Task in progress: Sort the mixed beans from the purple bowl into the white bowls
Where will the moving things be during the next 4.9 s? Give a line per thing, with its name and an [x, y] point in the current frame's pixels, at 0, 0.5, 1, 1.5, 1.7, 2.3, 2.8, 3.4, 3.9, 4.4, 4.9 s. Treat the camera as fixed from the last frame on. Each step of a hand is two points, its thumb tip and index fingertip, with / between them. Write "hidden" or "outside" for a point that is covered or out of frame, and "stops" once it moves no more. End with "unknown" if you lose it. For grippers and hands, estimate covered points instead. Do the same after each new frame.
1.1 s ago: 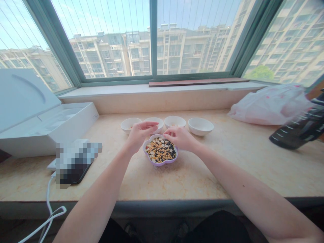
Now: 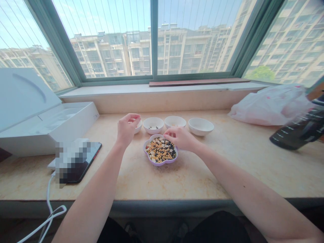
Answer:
orange-tan bean: [140, 119] [133, 125] hidden hidden hidden hidden hidden hidden hidden hidden hidden
pale bean: hidden hidden hidden [164, 153] [162, 145] [171, 123] [172, 121] [166, 129] [165, 130] [179, 118] [179, 121]
left hand: [141, 119]/[141, 118] [132, 125]/[134, 123] [143, 128]/[147, 126] [157, 136]/[160, 139] [156, 135]/[158, 137] [154, 133]/[156, 136] [155, 135]/[157, 137] [156, 136]/[157, 138] [156, 136]/[157, 139] [156, 138]/[157, 141] [155, 142]/[156, 145]
right hand: [165, 136]/[165, 140] [165, 149]/[164, 151] [167, 156]/[167, 158] [165, 154]/[167, 156] [162, 146]/[168, 150] [168, 121]/[176, 130] [170, 119]/[175, 129] [164, 130]/[167, 132] [166, 129]/[168, 132] [179, 118]/[178, 121] [182, 123]/[177, 124]

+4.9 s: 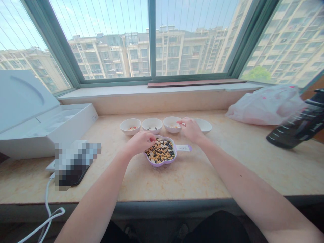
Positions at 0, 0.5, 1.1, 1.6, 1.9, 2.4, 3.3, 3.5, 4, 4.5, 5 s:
orange-tan bean: hidden hidden [160, 143] [152, 123] [143, 118] [140, 117] [159, 130] [150, 125] [133, 125] hidden hidden
left hand: [154, 143]/[155, 146] [155, 144]/[159, 146] [158, 145]/[159, 148] [153, 124]/[154, 126] [144, 114]/[145, 122] [141, 114]/[144, 120] [157, 132]/[158, 132] [149, 127]/[151, 127] [132, 125]/[134, 123] [138, 126]/[141, 124] [149, 132]/[152, 131]
right hand: [181, 123]/[176, 124] [176, 125]/[174, 125] [174, 126]/[172, 127] [173, 127]/[172, 128] [171, 127]/[170, 129] [171, 127]/[170, 129] [171, 128]/[170, 130] [169, 130]/[168, 132] [164, 146]/[161, 146] [164, 149]/[159, 152] [163, 146]/[161, 149]

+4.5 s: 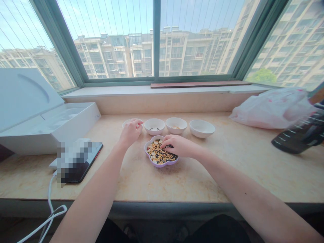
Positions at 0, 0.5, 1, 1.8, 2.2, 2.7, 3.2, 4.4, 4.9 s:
orange-tan bean: hidden [164, 145] [166, 127] [166, 131] [163, 132] [163, 135] [141, 125] hidden hidden
left hand: [140, 126]/[144, 124] [151, 132]/[155, 131] [155, 135]/[159, 136] [156, 136]/[160, 137] [159, 136]/[163, 133] [163, 137]/[164, 137] [140, 124]/[142, 125] [140, 125]/[143, 124] [147, 130]/[152, 129]
right hand: [165, 149]/[161, 152] [165, 147]/[163, 150] [168, 130]/[165, 127] [165, 130]/[164, 130] [165, 133]/[164, 134] [163, 137]/[164, 138] [164, 143]/[164, 143] [164, 148]/[161, 150] [164, 143]/[162, 146]

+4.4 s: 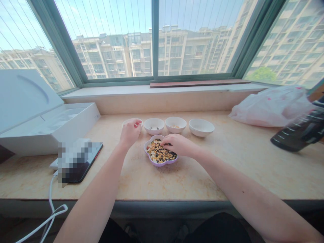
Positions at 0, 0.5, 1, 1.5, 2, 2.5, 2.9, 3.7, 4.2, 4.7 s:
orange-tan bean: hidden [163, 141] [170, 124] [173, 118] [168, 125] [161, 133] [162, 135] [135, 124] hidden hidden
left hand: [139, 125]/[143, 124] [147, 130]/[151, 129] [154, 135]/[156, 137] [154, 135]/[156, 137] [154, 135]/[157, 136] [161, 136]/[163, 134] [163, 136]/[164, 138] [135, 123]/[134, 125] [133, 124]/[135, 124] [154, 135]/[158, 136]
right hand: [163, 147]/[160, 149] [164, 143]/[162, 146] [170, 127]/[167, 125] [173, 123]/[172, 119] [166, 128]/[166, 127] [163, 134]/[164, 136] [163, 136]/[163, 139] [163, 138]/[163, 141] [165, 149]/[162, 149] [167, 155]/[166, 156]

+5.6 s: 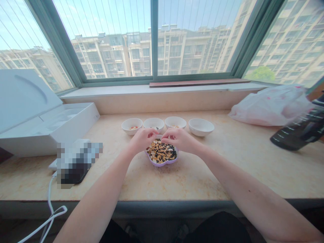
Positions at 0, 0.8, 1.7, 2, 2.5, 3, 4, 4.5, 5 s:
pale bean: [162, 140] [176, 117] [179, 122] hidden hidden hidden hidden hidden hidden
pale bean: hidden hidden hidden hidden hidden [157, 149] [139, 116] [142, 118] [160, 131]
left hand: [156, 136]/[159, 137] [157, 137]/[159, 140] [157, 139]/[159, 142] [156, 143]/[159, 146] [154, 150]/[158, 154] [156, 149]/[157, 152] [140, 115]/[141, 119] [146, 119]/[144, 124] [160, 133]/[160, 133]
right hand: [161, 141]/[162, 144] [174, 116]/[174, 124] [180, 123]/[178, 123] [181, 124]/[178, 123] [173, 127]/[172, 129] [171, 129]/[170, 130] [168, 133]/[167, 137] [168, 133]/[167, 137] [165, 134]/[163, 137]

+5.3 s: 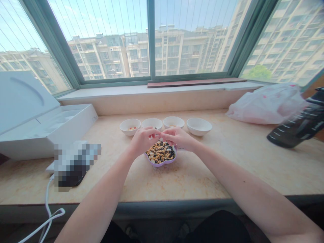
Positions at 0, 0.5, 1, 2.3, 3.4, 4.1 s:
pale bean: [160, 134] [165, 129] [178, 122] hidden hidden hidden
small light bean: hidden hidden hidden hidden [158, 139] [142, 117]
left hand: [159, 136]/[161, 138] [157, 135]/[160, 133] [150, 142]/[153, 145] [149, 146]/[151, 149] [157, 140]/[157, 142] [144, 118]/[144, 121]
right hand: [160, 136]/[162, 142] [164, 130]/[165, 133] [178, 123]/[176, 124] [170, 127]/[169, 128] [169, 129]/[167, 130] [167, 131]/[166, 133]

